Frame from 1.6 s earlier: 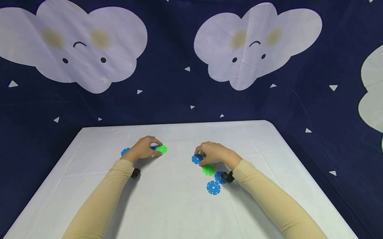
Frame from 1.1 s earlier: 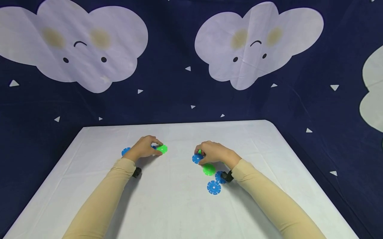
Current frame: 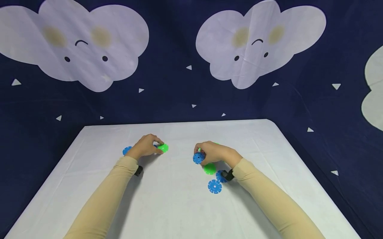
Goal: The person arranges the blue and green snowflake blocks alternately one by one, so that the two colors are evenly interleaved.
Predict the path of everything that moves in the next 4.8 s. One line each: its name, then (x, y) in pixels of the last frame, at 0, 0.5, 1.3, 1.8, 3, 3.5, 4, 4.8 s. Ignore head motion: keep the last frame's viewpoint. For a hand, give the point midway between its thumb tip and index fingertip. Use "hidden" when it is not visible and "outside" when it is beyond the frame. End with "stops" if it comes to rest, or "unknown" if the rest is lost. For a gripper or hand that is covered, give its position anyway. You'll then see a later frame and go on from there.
blue snowflake block: (199, 158) (196, 158) (187, 152) (182, 150) (174, 149) stops
right hand: (198, 161) (197, 161) (187, 153) (182, 151) (174, 150) stops

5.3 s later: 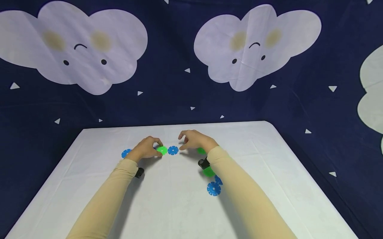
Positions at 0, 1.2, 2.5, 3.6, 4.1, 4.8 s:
green snowflake block: (202, 151) (202, 150) (201, 149) (200, 148) (195, 145) (191, 145)
left hand: (163, 151) (173, 150) stops
right hand: (179, 145) (202, 151) (201, 150) (200, 150) (195, 147) (191, 146)

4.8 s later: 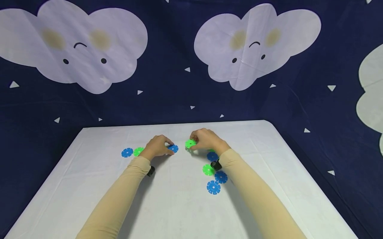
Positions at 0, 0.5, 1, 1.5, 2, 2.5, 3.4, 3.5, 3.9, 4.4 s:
green snowflake block: (191, 144) (187, 146) (186, 148) stops
right hand: (191, 145) (187, 148) (186, 148) (185, 149) (184, 149) (184, 148) (184, 148) (184, 148) (185, 148) (200, 149)

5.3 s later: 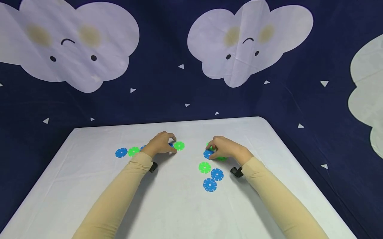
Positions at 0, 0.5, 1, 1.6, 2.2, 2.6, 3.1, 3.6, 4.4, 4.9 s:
blue snowflake block: (209, 154) (210, 154) (210, 154) (210, 154) (209, 152) (205, 148) (198, 144) (195, 143) (191, 145) (190, 145)
right hand: (208, 155) (209, 156) (210, 155) (210, 157) (209, 153) (204, 149) (198, 145) (195, 144) (191, 145) (190, 146)

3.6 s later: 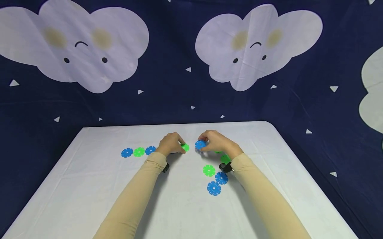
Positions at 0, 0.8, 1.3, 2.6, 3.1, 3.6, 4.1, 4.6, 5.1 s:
left hand: (185, 148) (185, 148) (185, 148) (185, 149) (185, 148) (186, 148) (194, 147) stops
right hand: (200, 146) (196, 148) (195, 148) (194, 148) (194, 149) (200, 145) (217, 148) stops

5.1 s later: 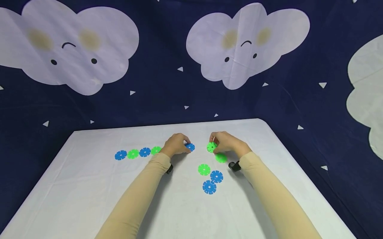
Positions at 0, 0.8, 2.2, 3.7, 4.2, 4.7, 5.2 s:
green snowflake block: (212, 147) (213, 148) (208, 145) (200, 146) stops
right hand: (213, 149) (213, 149) (208, 146) (200, 147) stops

